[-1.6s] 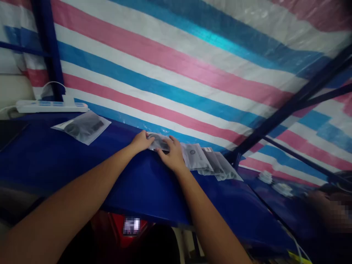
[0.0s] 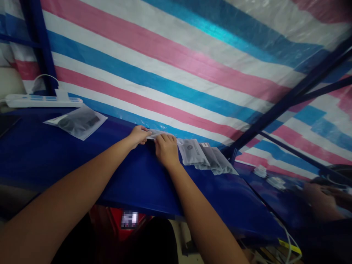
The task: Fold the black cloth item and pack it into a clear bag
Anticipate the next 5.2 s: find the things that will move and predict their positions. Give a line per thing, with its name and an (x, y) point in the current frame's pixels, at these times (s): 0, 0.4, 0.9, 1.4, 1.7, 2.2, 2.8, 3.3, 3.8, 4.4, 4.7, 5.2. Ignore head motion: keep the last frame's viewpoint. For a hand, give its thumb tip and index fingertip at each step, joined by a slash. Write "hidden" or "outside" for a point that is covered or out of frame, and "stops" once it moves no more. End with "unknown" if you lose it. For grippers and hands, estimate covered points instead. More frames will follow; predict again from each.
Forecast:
left hand: (152, 133)/(149, 131) (153, 130)/(148, 131) (150, 129)/(147, 127) (145, 125)/(141, 124) (146, 126)/(142, 125) (147, 127)/(143, 126) (147, 127)/(143, 126) (144, 126)/(141, 125) (146, 124)/(143, 123) (146, 129)/(146, 128) stops
right hand: (157, 141)/(155, 142) (161, 140)/(160, 139) (164, 139)/(163, 140) (175, 141)/(173, 140) (176, 142)/(174, 139) (175, 142)/(175, 140) (175, 142)/(175, 140) (175, 141)/(174, 140) (175, 141)/(175, 140) (176, 142)/(176, 143) stops

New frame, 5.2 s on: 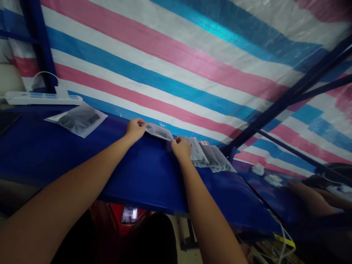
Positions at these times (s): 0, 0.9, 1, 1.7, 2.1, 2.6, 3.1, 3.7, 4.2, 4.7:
left hand: (146, 126)/(146, 125) (146, 126)/(146, 126) (146, 126)/(146, 126) (145, 125)/(145, 125) (145, 125)/(145, 125) (143, 128)/(142, 128) (144, 131)/(140, 130) (150, 131)/(145, 129) stops
right hand: (175, 140)/(175, 143) (172, 142)/(174, 144) (172, 142)/(174, 143) (174, 142)/(175, 141) (176, 141)/(175, 140) (176, 142)/(175, 140) (173, 143)/(173, 143) (177, 140)/(177, 141) (180, 139)/(181, 139) (179, 138)/(179, 138)

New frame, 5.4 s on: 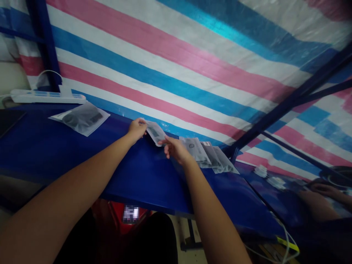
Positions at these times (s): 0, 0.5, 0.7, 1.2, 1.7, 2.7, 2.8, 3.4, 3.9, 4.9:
clear bag packed with black cloth: (156, 133) (154, 137) (157, 137) (164, 138) (171, 138) (178, 144) (178, 144) (178, 145) (184, 147) (179, 147)
left hand: (148, 126)/(145, 123) (147, 135)/(147, 131) (152, 135)/(149, 131) (161, 135)/(159, 130) (164, 138)/(160, 134) (162, 144)/(162, 142) stops
right hand: (166, 137)/(160, 144) (165, 138)/(169, 136) (164, 139)/(168, 137) (169, 133)/(164, 136) (175, 133)/(174, 135) (175, 143)/(187, 138) (176, 144)/(188, 139) (179, 142)/(191, 139) (185, 143)/(195, 141) (179, 146)/(184, 140)

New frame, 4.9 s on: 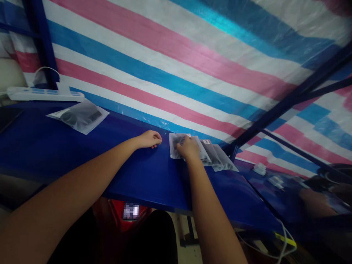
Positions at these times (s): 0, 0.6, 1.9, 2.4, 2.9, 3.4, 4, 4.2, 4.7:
clear plastic bag: (81, 117) (81, 117) (126, 123) (132, 124) (131, 124) (136, 128) stops
left hand: (162, 143)/(162, 142) (156, 133)/(157, 133) (142, 136)/(143, 132) (144, 137)/(143, 137) (141, 138)/(141, 137) (149, 144)/(146, 144) (151, 144)/(148, 143) (152, 143)/(150, 141) (155, 136)/(156, 136)
right hand: (179, 144)/(184, 139) (183, 138)/(189, 131) (177, 136)/(175, 131) (174, 137)/(172, 132) (174, 136)/(172, 132) (153, 145)/(154, 141) (158, 139)/(158, 137) stops

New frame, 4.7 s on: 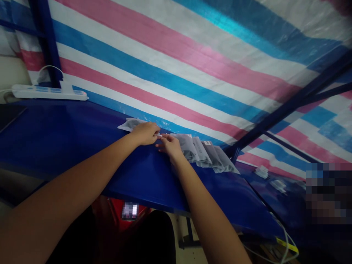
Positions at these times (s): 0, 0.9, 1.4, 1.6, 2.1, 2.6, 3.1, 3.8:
clear plastic bag: (137, 126) (141, 128) (142, 129) (142, 129) (142, 126) (141, 126) (157, 130) (159, 128)
right hand: (160, 138)/(160, 136) (162, 138)/(161, 139) (163, 138)/(162, 138) (163, 137)/(162, 138) (165, 137)/(163, 137) (164, 137)/(162, 138) (172, 133)/(171, 134) (176, 132)/(176, 133)

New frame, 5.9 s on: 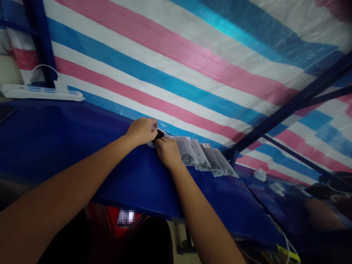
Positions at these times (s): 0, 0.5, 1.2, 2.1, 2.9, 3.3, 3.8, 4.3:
clear plastic bag: (156, 137) (159, 137) (150, 141) (157, 145) (158, 147) (159, 147) (156, 136) (141, 143)
folded black cloth: (159, 135) (161, 138) (153, 145) (157, 147) (158, 148) (159, 148) (168, 140) (177, 139)
left hand: (153, 131)/(156, 129) (154, 134)/(156, 134) (151, 125)/(149, 126) (157, 138)/(156, 138) (161, 130)/(162, 134) (157, 128)/(154, 135) (147, 122)/(146, 128) (134, 131)/(133, 127)
right hand: (158, 146)/(156, 145) (154, 150)/(153, 149) (155, 151)/(153, 155) (161, 138)/(161, 140) (162, 136)/(159, 134) (161, 137)/(161, 135) (171, 135)/(172, 134) (186, 133)/(186, 133)

